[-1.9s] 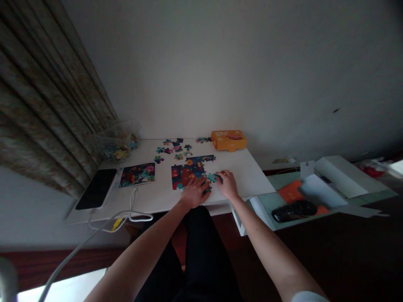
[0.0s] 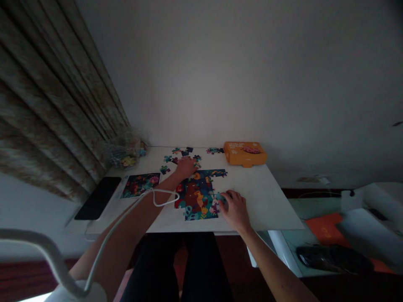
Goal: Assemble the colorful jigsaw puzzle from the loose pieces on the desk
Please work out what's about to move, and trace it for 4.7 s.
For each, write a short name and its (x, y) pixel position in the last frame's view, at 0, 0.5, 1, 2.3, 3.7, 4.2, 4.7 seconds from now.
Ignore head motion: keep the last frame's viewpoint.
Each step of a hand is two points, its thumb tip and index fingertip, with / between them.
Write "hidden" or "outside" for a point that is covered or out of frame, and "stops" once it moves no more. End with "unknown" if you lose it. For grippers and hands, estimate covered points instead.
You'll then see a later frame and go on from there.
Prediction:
teal and white jigsaw piece: (197, 165) (197, 162) hidden (231, 208) hidden hidden hidden
left hand: (197, 168)/(196, 163) (196, 165)/(198, 158) (221, 197)/(230, 190) (213, 216)/(211, 201) (213, 216)/(212, 201) (211, 216)/(212, 200) (207, 216)/(207, 201)
right hand: (221, 201)/(220, 195) (222, 199)/(222, 193) (226, 199)/(222, 193) (232, 210)/(232, 204) (229, 207)/(225, 204) (222, 196)/(222, 190) (220, 199)/(221, 191)

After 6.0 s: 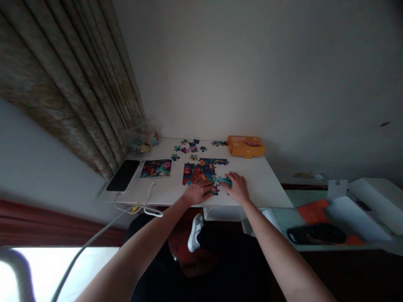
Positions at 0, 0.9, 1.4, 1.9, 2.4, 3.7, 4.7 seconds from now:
blue patterned jigsaw piece: (215, 143) (215, 143) (215, 143) (219, 143) (220, 142) (191, 186) (191, 189)
left hand: (212, 194)/(215, 188) (211, 182)/(214, 179) (216, 148)/(213, 141) (221, 145)/(218, 142) (219, 144)/(218, 140) (184, 185)/(189, 180) (186, 194)/(191, 191)
right hand: (223, 181)/(225, 176) (223, 182)/(224, 176) (226, 178)/(226, 175) (225, 179)/(226, 176) (224, 179)/(226, 175) (196, 190)/(192, 185) (208, 181)/(208, 176)

